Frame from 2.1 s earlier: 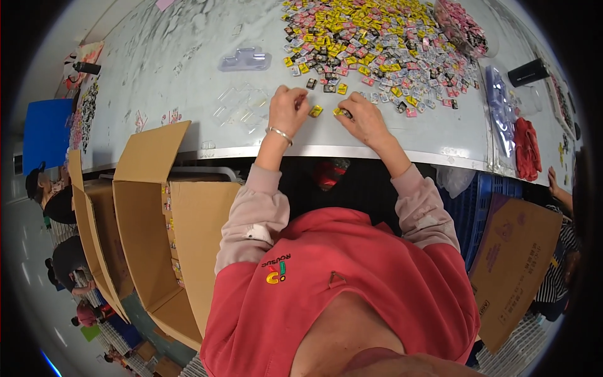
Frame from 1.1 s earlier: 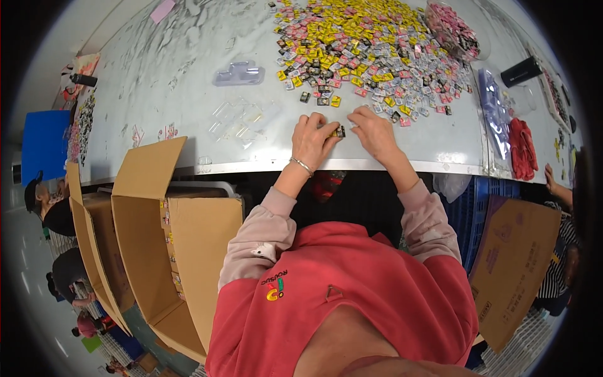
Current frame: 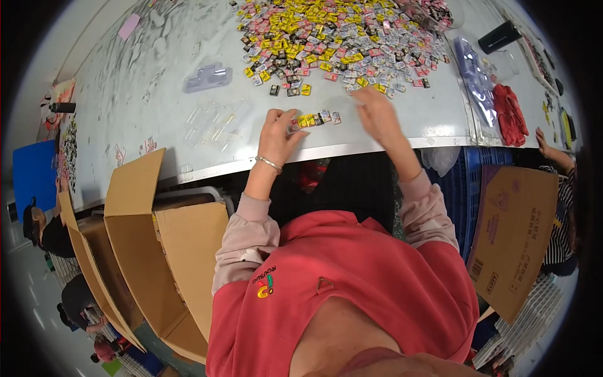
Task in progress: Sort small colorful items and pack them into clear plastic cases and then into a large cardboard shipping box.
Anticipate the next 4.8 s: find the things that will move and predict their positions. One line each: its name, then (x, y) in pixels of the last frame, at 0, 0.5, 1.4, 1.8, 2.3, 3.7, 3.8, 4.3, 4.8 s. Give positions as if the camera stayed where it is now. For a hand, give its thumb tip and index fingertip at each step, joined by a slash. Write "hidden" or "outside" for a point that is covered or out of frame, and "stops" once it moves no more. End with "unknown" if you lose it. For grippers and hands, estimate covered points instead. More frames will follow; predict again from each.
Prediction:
clear plastic blister case: (220, 125) (220, 125) (246, 122) (257, 117) (257, 124) (259, 115) stops
row of small colorful packets: (311, 121) (325, 117) (320, 118) (321, 116) (320, 117) (255, 117) stops
left hand: (302, 132)/(297, 112) (314, 128)/(311, 107) (269, 122)/(267, 107) (312, 128)/(307, 111) (267, 130)/(269, 117) (256, 121)/(255, 111) (259, 121)/(257, 110) (260, 125)/(253, 117) (273, 130)/(258, 110)
right hand: (357, 107)/(349, 97) (343, 124)/(333, 104) (317, 89)/(304, 68) (338, 124)/(326, 103) (340, 123)/(329, 103) (275, 111)/(264, 103) (280, 110)/(270, 102) (294, 102)/(287, 98) (309, 105)/(291, 97)

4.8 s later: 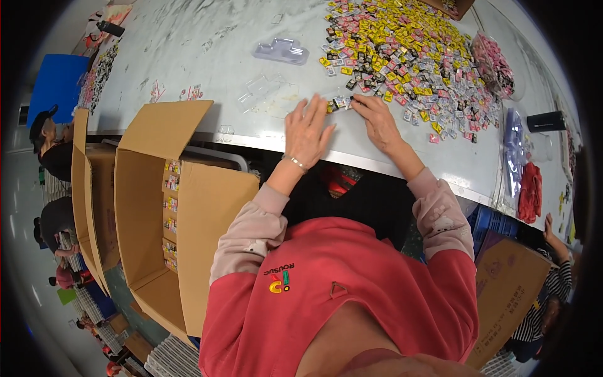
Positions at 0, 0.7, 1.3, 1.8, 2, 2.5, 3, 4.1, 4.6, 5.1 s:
row of small colorful packets: (333, 106) (341, 118) stops
small pink packet: hidden (434, 139) (421, 136) (323, 101) (304, 88) (321, 101) (322, 104) (335, 107) stops
small gray packet: hidden hidden hidden hidden hidden hidden hidden (427, 108) (427, 106) (347, 103)
left hand: (329, 126)/(322, 102) (346, 129)/(351, 107) (328, 103)/(334, 101) (318, 98)/(322, 96) (299, 81)/(301, 78) (320, 95)/(317, 94) (320, 101)/(324, 97) (385, 102)/(387, 97) (398, 113)/(402, 106) (318, 100)/(313, 95)
right hand: (368, 116)/(355, 103) (373, 122)/(365, 102) (418, 134)/(418, 128) (369, 99)/(365, 86) (362, 92)/(360, 84) (354, 115)/(349, 106) (354, 117)/(352, 111) (425, 111)/(428, 105) (432, 105)/(433, 100) (346, 102)/(348, 100)

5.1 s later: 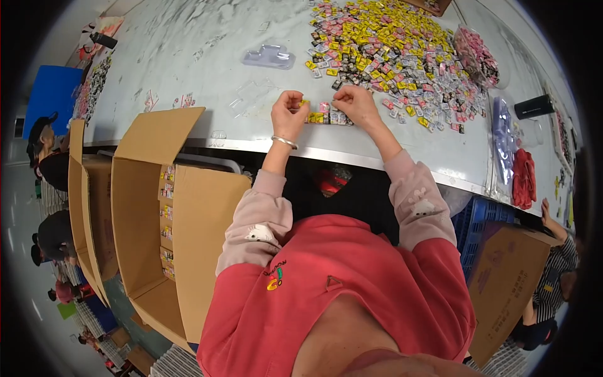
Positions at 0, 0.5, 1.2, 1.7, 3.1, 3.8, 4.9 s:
clear plastic blister case: (325, 115) (325, 115) (325, 115) (331, 119) (146, 165) (214, 290) hidden
row of small colorful packets: (325, 118) (325, 118) (325, 118) (332, 122) (134, 192) (210, 294) hidden
left hand: (307, 102)/(301, 97) (312, 106)/(305, 97) (337, 138)/(327, 108) (329, 132)/(321, 102) (137, 180)/(135, 171) (208, 284)/(208, 281) (144, 221)/(146, 216)
right hand: (334, 102)/(336, 101) (335, 101)/(334, 98) (336, 106)/(337, 102) (352, 111)/(340, 103) (184, 123)/(179, 110) (167, 193)/(167, 187) (255, 173)/(250, 170)

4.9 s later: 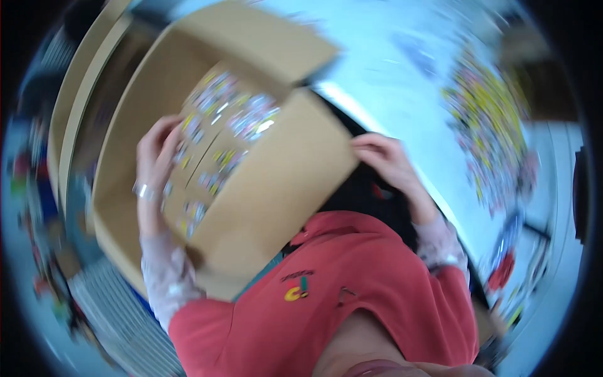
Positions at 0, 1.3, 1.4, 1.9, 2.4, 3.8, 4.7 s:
clear plastic blister case: hidden hidden (403, 100) (410, 117) stops
left hand: (179, 127)/(182, 121) (438, 41)/(434, 37) (431, 127)/(432, 126) (417, 136)/(423, 132) (442, 176)/(456, 160) (439, 170)/(451, 155) (392, 152)/(402, 139)
right hand: (360, 152)/(355, 144) (447, 168)/(448, 164) (457, 149)/(463, 143) (436, 154)/(446, 140) (459, 167)/(465, 158) (460, 143)/(463, 136) (458, 171)/(462, 163)

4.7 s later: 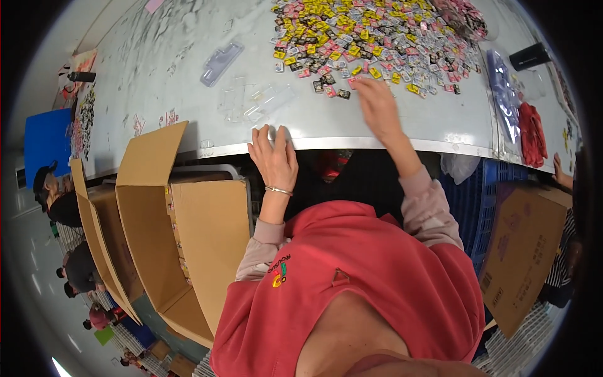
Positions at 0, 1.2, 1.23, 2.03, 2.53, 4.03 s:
small black packet: (344, 94) (350, 107) (349, 107) (352, 116) stops
small black packet with loose wrapper: (318, 87) (318, 87) (318, 87) (318, 87) (338, 77) (375, 95)
left hand: (286, 144)/(281, 128) (338, 110)/(339, 96) (338, 110)/(338, 97) (340, 119)/(336, 107) (323, 115)/(320, 107) (348, 89)/(347, 79)
right hand: (364, 95)/(358, 84) (352, 113)/(350, 102) (351, 114)/(349, 102) (363, 122)/(356, 105) (339, 85)/(332, 78) (364, 81)/(356, 79)

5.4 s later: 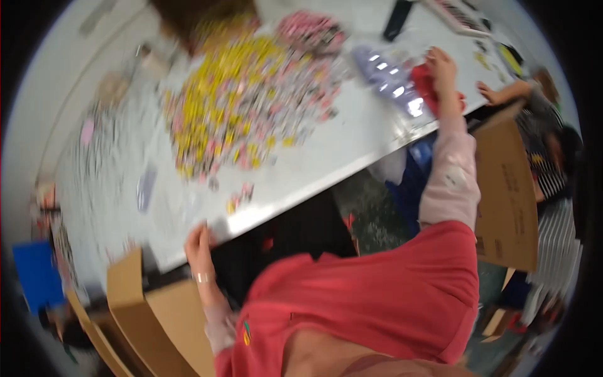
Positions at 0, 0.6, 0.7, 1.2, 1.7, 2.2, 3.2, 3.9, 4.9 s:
clear plastic blister case: (189, 206) (189, 206) (189, 206) (189, 206) (189, 206) (189, 206) (196, 202) (196, 197) (216, 189)
small yellow packet: (231, 206) (234, 203) (234, 201) (234, 199) (234, 198) (237, 197) (244, 194) stops
left hand: (208, 228)/(207, 221) (243, 201)/(239, 187) (244, 200)/(239, 186) (255, 195)/(245, 180) (246, 204)/(236, 186) (258, 196)/(251, 181) (210, 202)/(207, 193) (202, 195)/(202, 186) (257, 196)/(250, 184)
right hand: (436, 51)/(432, 49) (260, 189)/(246, 180) (257, 192)/(248, 182) (277, 176)/(270, 165) (281, 148)/(274, 139) (278, 174)/(267, 163) (270, 167)/(261, 163) (273, 144)/(267, 139) (279, 183)/(267, 165)

